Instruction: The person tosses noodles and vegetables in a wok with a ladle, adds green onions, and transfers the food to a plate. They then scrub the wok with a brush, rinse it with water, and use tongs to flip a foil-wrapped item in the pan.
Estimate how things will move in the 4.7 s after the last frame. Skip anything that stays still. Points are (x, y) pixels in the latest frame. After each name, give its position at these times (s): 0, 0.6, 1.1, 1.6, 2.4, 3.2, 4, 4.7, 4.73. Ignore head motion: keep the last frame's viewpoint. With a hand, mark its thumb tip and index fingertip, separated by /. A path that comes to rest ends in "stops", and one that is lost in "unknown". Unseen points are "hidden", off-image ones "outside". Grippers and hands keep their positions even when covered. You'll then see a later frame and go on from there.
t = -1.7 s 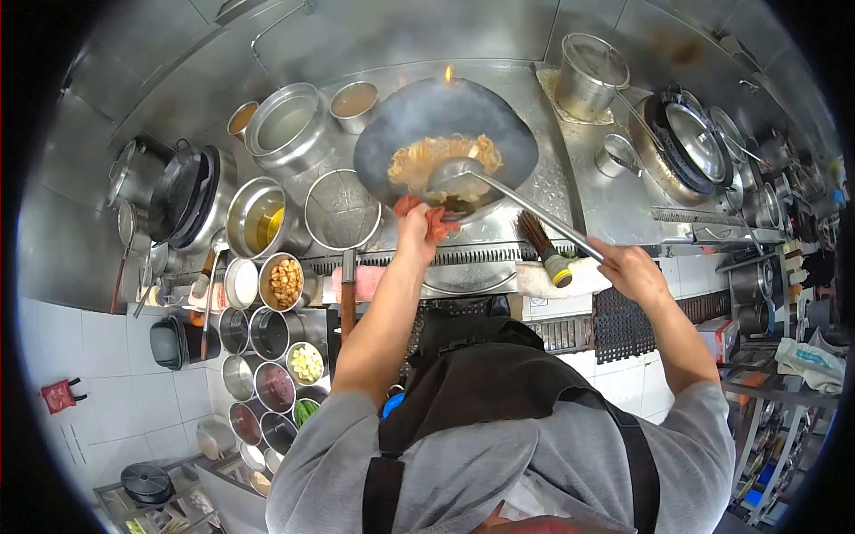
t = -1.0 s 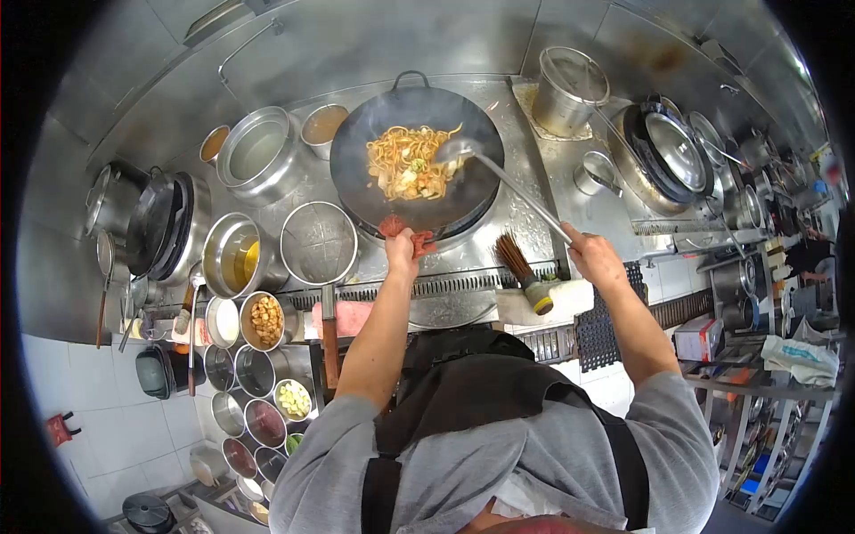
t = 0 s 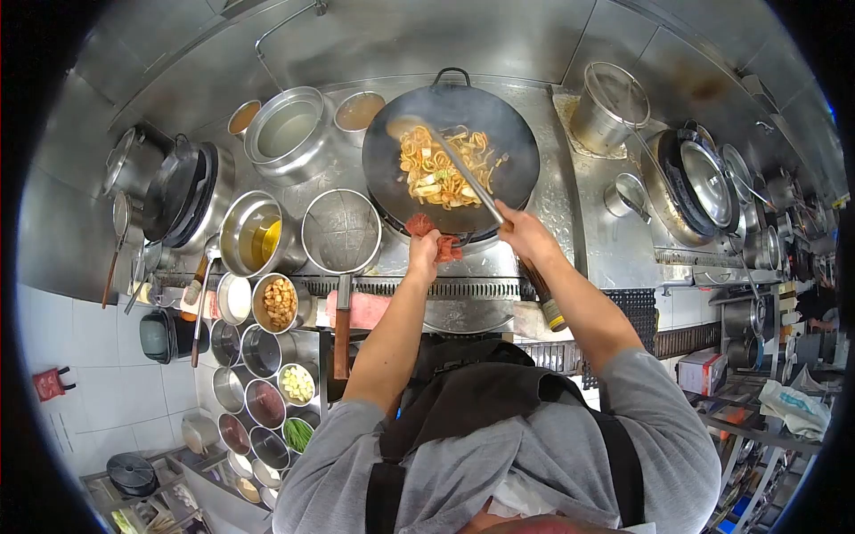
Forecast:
black wok: (450, 159) (447, 203) (449, 208) (452, 207) (455, 170) (451, 157) stops
long steel ladle: (461, 170) (556, 280) (543, 258) (548, 261) (531, 236) (524, 195) (487, 191) (502, 190) (500, 192)
red cloth: (433, 236) (429, 296) (426, 306) (431, 318) (436, 251) (429, 242) (388, 304) stops
stir-fried noodles and vegetables: (448, 167) (452, 194) (446, 155) (447, 170) stops
left hand: (438, 232)/(447, 228) (441, 278)/(447, 266) (436, 304)/(436, 285) (438, 311)/(443, 299) (443, 255)/(444, 241) (430, 233)/(433, 235) (395, 307)/(373, 306) (301, 444)/(301, 445) (303, 445)/(302, 446)
right hand: (508, 234)/(503, 203) (628, 364)/(622, 326) (601, 342)/(597, 306) (609, 343)/(603, 310) (590, 301)/(581, 273) (544, 269)/(548, 238) (565, 242)/(545, 216) (543, 271)/(544, 238) (542, 271)/(542, 237)

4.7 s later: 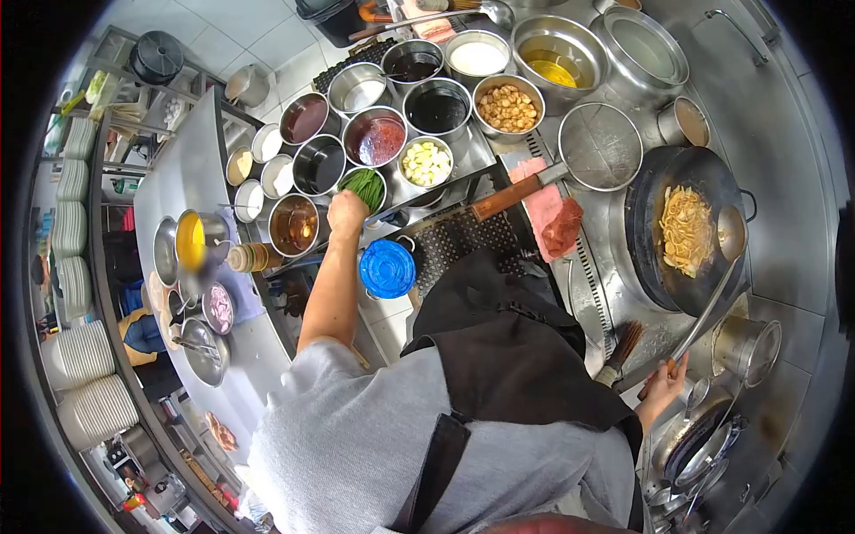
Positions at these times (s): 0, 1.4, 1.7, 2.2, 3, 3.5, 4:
long steel ladle: (711, 304) (711, 298) (711, 303) (712, 321) (697, 365) (721, 300) (692, 317)
bunch of green onions: (362, 190) (357, 190) (352, 194) (434, 147) (699, 238) (699, 238) (703, 260)
left hand: (356, 202)/(351, 202) (350, 199)/(346, 202) (350, 202)/(342, 201) (433, 166)/(428, 171) (725, 219)/(722, 208) (603, 216)/(587, 197) (573, 240)/(569, 217)
right hand: (663, 364)/(685, 352) (666, 359)/(687, 346) (667, 363)/(688, 350) (666, 380)/(685, 369) (636, 425)/(658, 414) (687, 339)/(701, 327) (675, 395)/(690, 372)

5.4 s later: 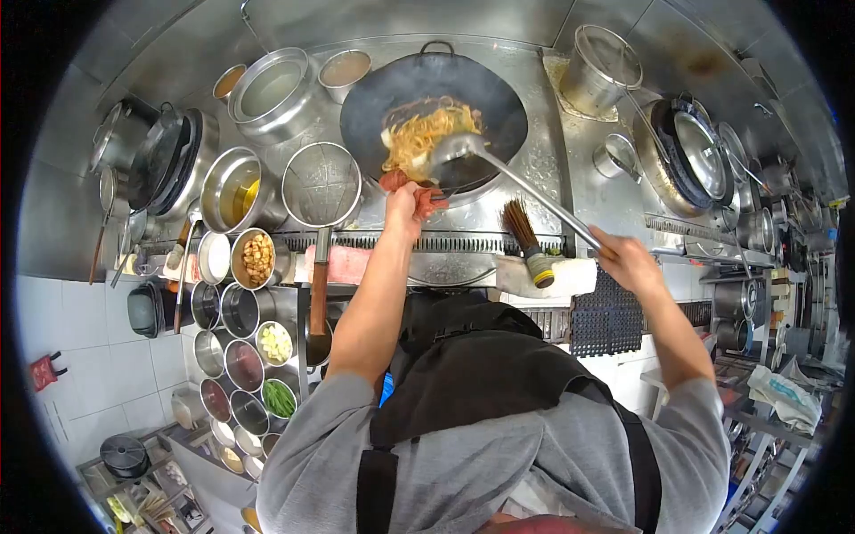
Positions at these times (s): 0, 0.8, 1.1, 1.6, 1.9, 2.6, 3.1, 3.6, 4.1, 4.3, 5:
black wok: (433, 123) (430, 150) (437, 120) (434, 112) (434, 112) (434, 112) (436, 132) (439, 129) (437, 127) (437, 125) (434, 137)
long steel ladle: (528, 188) (530, 192) (518, 174) (529, 152) (498, 125) (465, 151) (523, 193) (525, 199) (516, 198) (501, 166) (528, 179)
red cloth: (414, 194) (406, 249) (419, 201) (416, 183) (414, 182) (413, 184) (412, 203) (413, 206) (408, 202) (414, 213) (405, 219)
stir-fried noodles and vegetables: (427, 138) (429, 117) (436, 119) (429, 116) (431, 115) (442, 115) (429, 152) (431, 131) (428, 139) (430, 107) (426, 112)
left hand: (420, 191)/(428, 184) (418, 242)/(417, 224) (424, 206)/(425, 195) (420, 181)/(424, 176) (421, 181)/(428, 175) (421, 181)/(427, 177) (417, 200)/(418, 186) (418, 198)/(420, 187) (412, 200)/(414, 189) (422, 217)/(423, 206) (413, 217)/(411, 201)
right hand: (606, 263)/(596, 233) (603, 272)/(596, 240) (582, 244)/(574, 216) (583, 233)/(579, 205) (522, 203)/(523, 177) (543, 206)/(523, 174) (605, 278)/(594, 241) (608, 288)/(598, 253) (599, 281)/(588, 246) (567, 244)/(557, 217) (602, 267)/(592, 235)

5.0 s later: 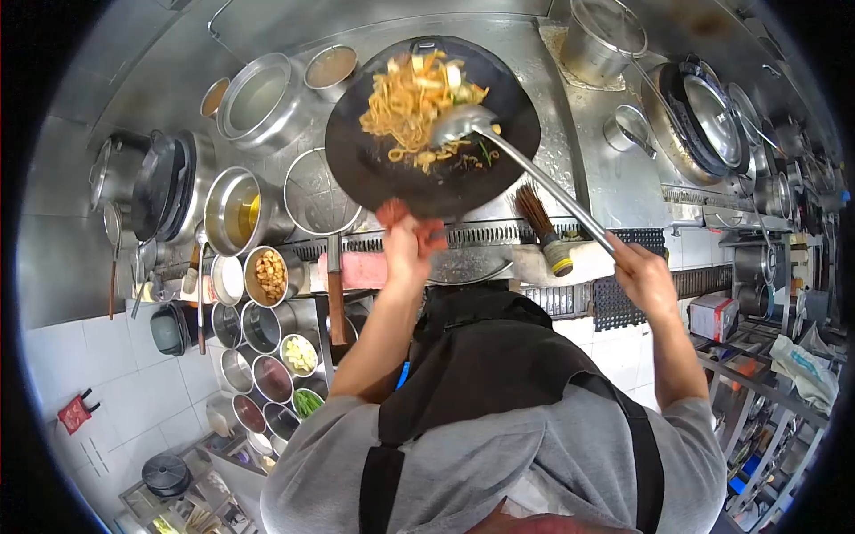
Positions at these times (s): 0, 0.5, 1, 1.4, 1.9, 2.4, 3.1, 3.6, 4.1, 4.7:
black wok: (433, 129) (430, 104) (426, 103) (426, 104) (432, 115) (434, 116) (432, 140) (430, 106) stops
long steel ladle: (537, 174) (514, 111) (491, 120) (481, 165) (508, 168) (514, 174) (504, 169) (513, 179) (543, 140) (508, 159)
red cloth: (412, 227) (417, 188) (418, 188) (417, 187) (420, 197) (423, 197) (432, 252) (426, 188) stops
stir-fried noodles and vegetables: (421, 104) (423, 104) (415, 107) (417, 101) (422, 122) (434, 116) (427, 87) (427, 110) stops
left hand: (420, 224)/(416, 206) (421, 180)/(424, 177) (423, 181)/(429, 174) (424, 180)/(429, 173) (426, 201)/(427, 188) (431, 197)/(434, 191) (438, 242)/(435, 226) (430, 181)/(433, 178) stops
right hand: (621, 264)/(609, 232) (571, 197)/(565, 161) (569, 210)/(557, 173) (563, 240)/(549, 208) (595, 247)/(579, 214) (597, 250)/(580, 217) (584, 251)/(569, 216) (601, 261)/(585, 232) (616, 243)/(614, 207) (579, 241)/(571, 210)

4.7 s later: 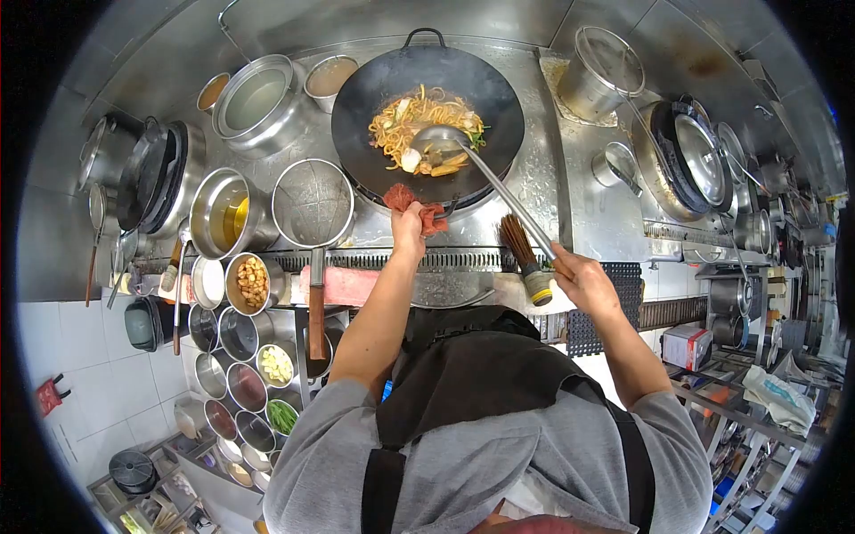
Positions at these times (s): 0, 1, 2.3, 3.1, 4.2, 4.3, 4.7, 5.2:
black wok: (427, 124) (430, 181) (434, 152) (406, 176) (591, 360) (605, 383) (627, 429) (619, 493)
long steel ladle: (501, 191) (509, 204) (537, 245) (466, 270) (574, 457) (581, 478) (584, 492) (571, 531)
red cloth: (415, 208) (417, 294) (409, 234) (385, 280) (485, 411) (511, 416) (582, 403) (608, 451)
stir-fried noodles and vegetables: (425, 131) (429, 114) (436, 166) (404, 196) (600, 389) (611, 418) (628, 450) (622, 507)
left hand: (419, 204)/(424, 198) (424, 283)/(423, 263) (414, 224)/(421, 221) (392, 279)/(393, 270) (492, 416)/(501, 397) (512, 420)/(524, 401) (576, 410)/(589, 403) (602, 456)/(612, 453)
right hand: (563, 274)/(557, 245) (579, 287)/(574, 254) (619, 327)/(610, 293) (510, 329)/(497, 304) (551, 502)/(561, 473) (552, 509)/(562, 485) (545, 515)/(561, 498) outside/(544, 533)

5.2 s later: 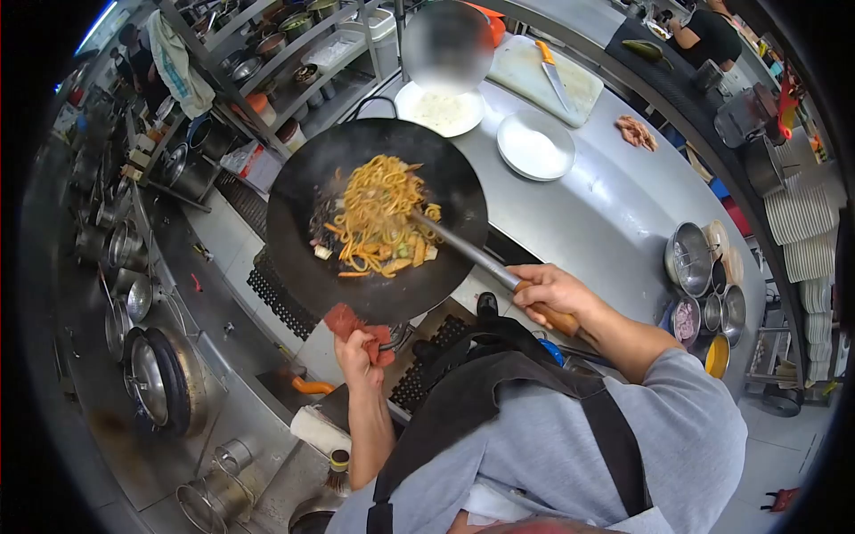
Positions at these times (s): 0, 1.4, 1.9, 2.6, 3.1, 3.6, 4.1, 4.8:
black wok: (377, 220) (465, 120) (482, 117) (491, 116) (494, 112) (497, 109) (502, 108) (496, 102)
long steel ladle: (468, 250) (599, 172) (573, 147) (573, 169) (542, 157) (534, 167) (555, 117) (598, 157)
red cloth: (358, 332) (441, 206) (458, 208) (466, 199) (467, 199) (470, 190) (476, 188) (470, 172)
stir-fried noodles and vegetables: (382, 214) (445, 138) (454, 134) (500, 117) (523, 126) (526, 123) (531, 125) (577, 145)
left hand: (367, 333)/(355, 315) (450, 203)/(444, 191) (468, 209)/(457, 194) (479, 201)/(471, 186) (477, 200)/(465, 184) (481, 194)/(474, 178) (487, 190)/(477, 179) (479, 172)/(475, 169)
right hand: (521, 299)/(501, 275) (646, 235)/(641, 210) (628, 214)/(624, 190) (638, 216)/(629, 195) (612, 206)/(602, 185) (611, 214)/(600, 195) (611, 185)/(605, 164) (656, 202)/(650, 185)

